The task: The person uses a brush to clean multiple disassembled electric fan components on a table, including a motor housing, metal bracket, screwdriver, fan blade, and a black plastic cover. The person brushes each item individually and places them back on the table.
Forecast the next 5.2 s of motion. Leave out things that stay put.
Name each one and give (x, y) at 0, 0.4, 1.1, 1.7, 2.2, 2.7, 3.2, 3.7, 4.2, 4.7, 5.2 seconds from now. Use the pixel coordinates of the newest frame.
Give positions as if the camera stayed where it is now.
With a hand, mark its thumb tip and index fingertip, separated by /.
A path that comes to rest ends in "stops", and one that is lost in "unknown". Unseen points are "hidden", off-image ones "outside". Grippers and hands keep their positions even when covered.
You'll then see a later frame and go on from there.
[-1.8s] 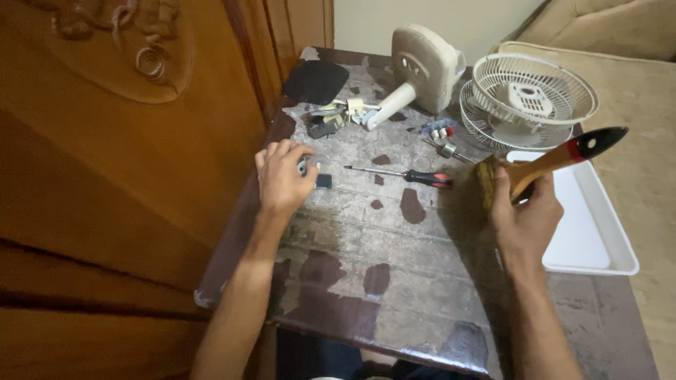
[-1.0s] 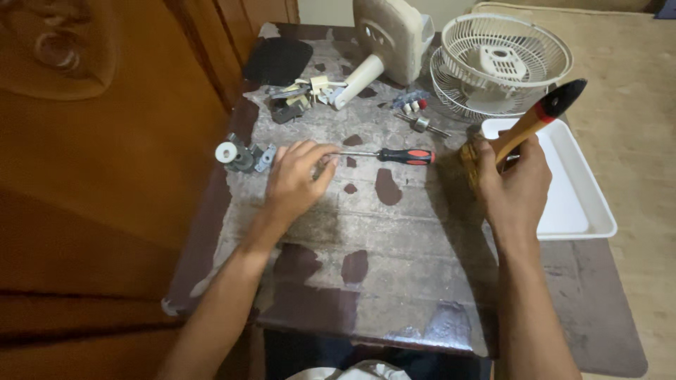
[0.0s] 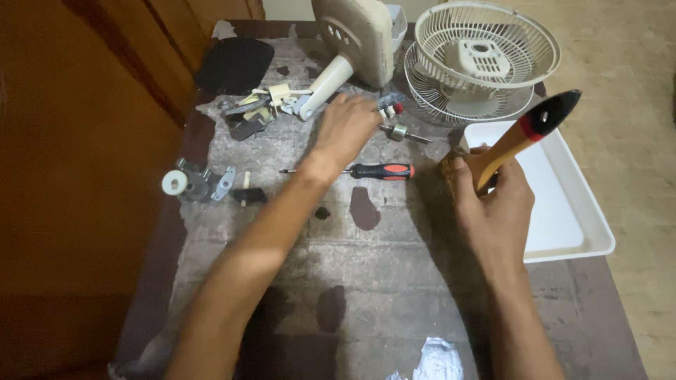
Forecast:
paintbrush with wooden handle and red-black tip: (494, 156) (497, 161) (490, 157) (427, 211) (410, 212) (394, 230) (350, 274) (352, 264) (377, 257) (403, 237) (397, 246)
metal motor rotor with shaft: (398, 132) (399, 131) (333, 180) (324, 201) (331, 200) (318, 191) (315, 193) (312, 194) (321, 187) (322, 183) (330, 187)
left hand: (371, 125)/(375, 124) (368, 138)/(369, 132) (310, 184)/(307, 176) (305, 206)/(302, 198) (307, 205)/(307, 195) (305, 198)/(311, 192) (296, 192)/(305, 186) (297, 189)/(304, 187) (292, 187)/(300, 187) (290, 185)/(299, 186) (297, 190)/(308, 187)
right hand: (461, 160)/(476, 152) (463, 165)/(473, 162) (458, 161)/(475, 158) (391, 210)/(413, 197) (386, 216)/(405, 198) (370, 235)/(383, 219) (349, 266)/(348, 253) (348, 279)/(354, 249) (367, 252)/(378, 238) (374, 233)/(387, 215) (371, 234)/(391, 234)

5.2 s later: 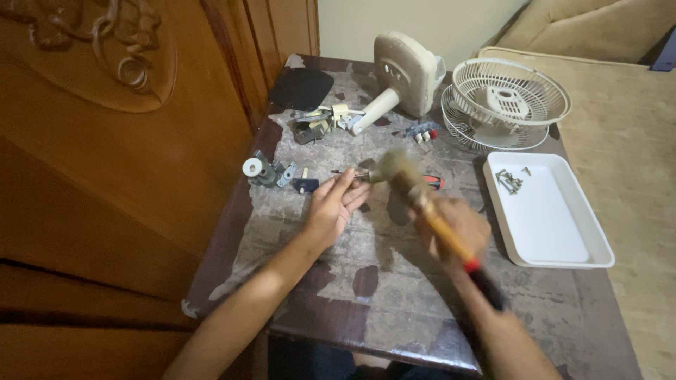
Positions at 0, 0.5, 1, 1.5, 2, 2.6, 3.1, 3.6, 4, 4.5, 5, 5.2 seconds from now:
paintbrush with wooden handle and red-black tip: (433, 218) (418, 226) (434, 222) (454, 205) (421, 211) (414, 213) (459, 212) (488, 197) (457, 194) (475, 188) (457, 192) (451, 193)
metal motor rotor with shaft: (374, 174) (384, 182) (383, 180) (387, 182) (369, 170) (371, 170) (381, 173) (384, 173) (383, 168) (386, 172) (374, 184) (367, 188)
left hand: (346, 175)/(354, 175) (362, 190)/(369, 189) (366, 193)/(372, 196) (365, 193)/(369, 199) (349, 182)/(356, 180) (350, 181)/(356, 180) (357, 187)/(368, 191) (361, 189)/(371, 191) (358, 184)/(367, 185) (364, 186)/(370, 191) (369, 199)/(368, 180) (373, 202)/(372, 173)
right hand: (411, 209)/(429, 208) (412, 235)/(421, 204) (409, 218)/(423, 203) (435, 191)/(440, 195) (411, 210)/(422, 199) (402, 214)/(415, 197) (431, 204)/(452, 191) (458, 189)/(468, 182) (431, 201)/(435, 195) (451, 182)/(456, 178) (432, 191)/(438, 190) (426, 195)/(432, 192)

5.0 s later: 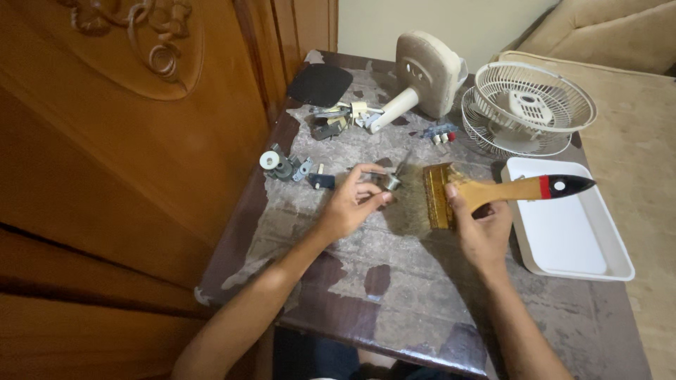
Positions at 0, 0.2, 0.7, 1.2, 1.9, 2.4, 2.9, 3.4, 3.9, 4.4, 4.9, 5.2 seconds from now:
paintbrush with wooden handle and red-black tip: (477, 194) (470, 196) (481, 195) (493, 198) (457, 201) (450, 219) (475, 212) (446, 220) (448, 221) (436, 227) (425, 232) (449, 211)
metal motor rotor with shaft: (392, 183) (385, 186) (366, 162) (363, 159) (379, 177) (379, 168) (378, 172) (379, 167) (369, 165) (372, 170) (374, 170) (381, 178)
left hand: (386, 198)/(385, 179) (390, 201)/(390, 171) (362, 168)/(368, 155) (359, 167)/(362, 150) (374, 191)/(382, 169) (369, 179)/(379, 170) (367, 176)/(376, 170) (370, 176)/(375, 164) (364, 178)/(363, 157) (367, 183)/(369, 161) (368, 189)/(372, 167) (374, 185)/(380, 174)
right hand: (452, 192)/(457, 192) (445, 196)/(451, 194) (452, 193)/(460, 186) (466, 190)/(474, 186) (431, 207)/(436, 198) (425, 220)/(435, 205) (441, 208)/(454, 197) (420, 224)/(430, 209) (417, 218)/(427, 208) (407, 230)/(418, 217) (404, 229)/(415, 224) (431, 207)/(436, 206)

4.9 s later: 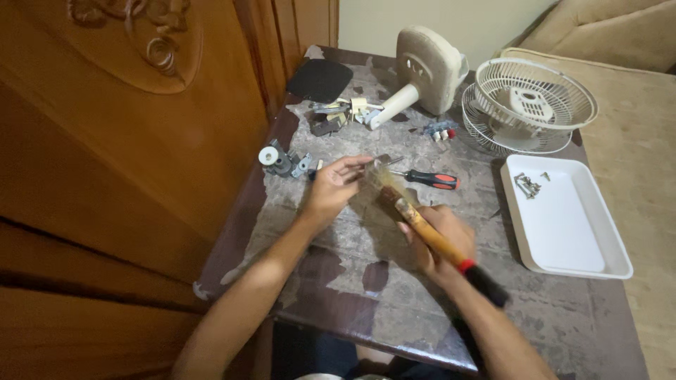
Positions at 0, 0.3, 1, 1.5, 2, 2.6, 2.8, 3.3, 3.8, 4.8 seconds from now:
paintbrush with wooden handle and red-black tip: (425, 229) (450, 208) (439, 222) (437, 219) (431, 224) (454, 219) (474, 217) (465, 215) (485, 206) (486, 206)
metal motor rotor with shaft: (374, 167) (381, 175) (376, 173) (377, 175) (381, 177) (382, 170) (382, 169) (385, 173) (381, 180) (385, 174)
left hand: (368, 186)/(372, 163) (374, 181)/(380, 170) (365, 173)/(375, 172) (366, 172)/(378, 175) (367, 175)/(378, 176) (371, 184)/(380, 165) (374, 182)/(381, 164) (381, 188)/(387, 173) (377, 183)/(389, 181) (377, 185)/(383, 172)
right hand: (403, 226)/(415, 221) (431, 204)/(436, 203) (432, 217)/(440, 196) (425, 211)/(435, 208) (414, 216)/(430, 207) (426, 221)/(437, 210) (444, 211)/(458, 200) (437, 211)/(451, 200) (456, 201)/(461, 198) (460, 202)/(470, 194)

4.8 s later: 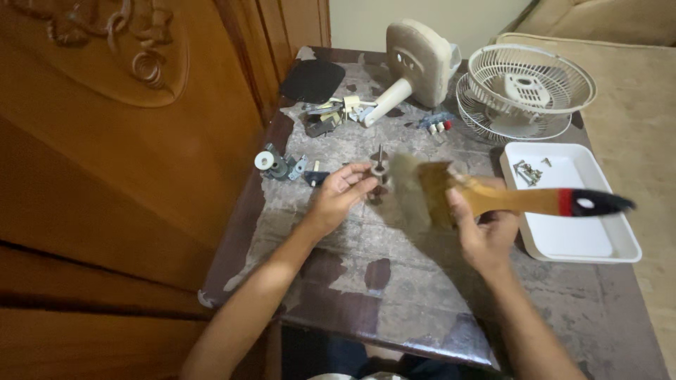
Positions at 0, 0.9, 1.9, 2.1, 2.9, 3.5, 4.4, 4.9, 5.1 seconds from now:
paintbrush with wooden handle and red-black tip: (482, 198) (497, 191) (458, 206) (474, 205) (466, 211) (446, 215) (479, 197) (430, 215) (430, 214)
metal motor rotor with shaft: (379, 171) (378, 176) (378, 179) (379, 178) (382, 172) (381, 172) (382, 182) (395, 195) (394, 195)
left hand: (372, 183)/(377, 169) (377, 184)/(385, 166) (374, 186)/(374, 176) (371, 184)/(373, 177) (374, 180)/(383, 167) (372, 183)/(381, 164) (385, 196)/(387, 154) (395, 210)/(401, 167) (395, 212)/(400, 169)
right hand: (454, 195)/(464, 186) (462, 187)/(472, 175) (431, 199)/(446, 187) (447, 189)/(465, 183) (437, 202)/(454, 188) (426, 219)/(437, 206) (449, 191)/(462, 183) (423, 228)/(416, 176) (421, 227)/(417, 174)

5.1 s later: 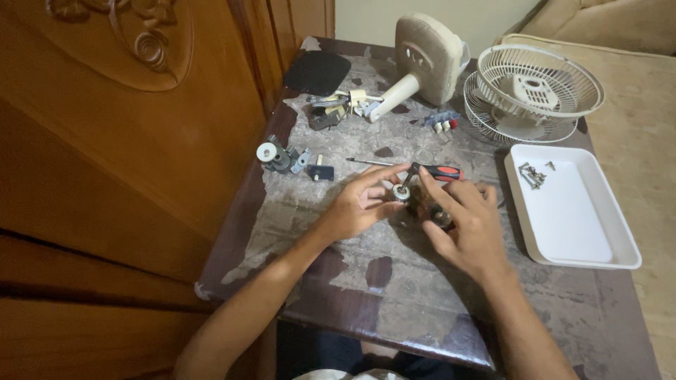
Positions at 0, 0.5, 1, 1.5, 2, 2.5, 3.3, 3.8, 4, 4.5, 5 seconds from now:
paintbrush with wooden handle and red-black tip: (437, 214) (439, 217) (443, 221) (470, 204) (453, 208) (437, 216) (458, 199) (453, 198) stops
metal motor rotor with shaft: (400, 193) (399, 195) (402, 195) (399, 186) (394, 179) (380, 164) (347, 147) (305, 151) (306, 153) (305, 154) (319, 162)
left hand: (401, 210)/(407, 167) (400, 210)/(408, 169) (398, 210)/(403, 185) (393, 201)/(392, 163) (390, 192)/(391, 163) (374, 173)/(373, 152) (353, 151)/(346, 140) (315, 154)/(303, 141) (316, 153)/(303, 144) (314, 155)/(305, 145) (316, 155)/(310, 155)
right hand: (426, 227)/(425, 173) (427, 228)/(420, 178) (431, 230)/(418, 188) (446, 203)/(453, 174) (430, 204)/(436, 184) (424, 217)/(420, 196) (438, 202)/(446, 179) (432, 207)/(436, 181) (431, 206)/(436, 180) (433, 198)/(445, 173) (428, 199)/(442, 179)

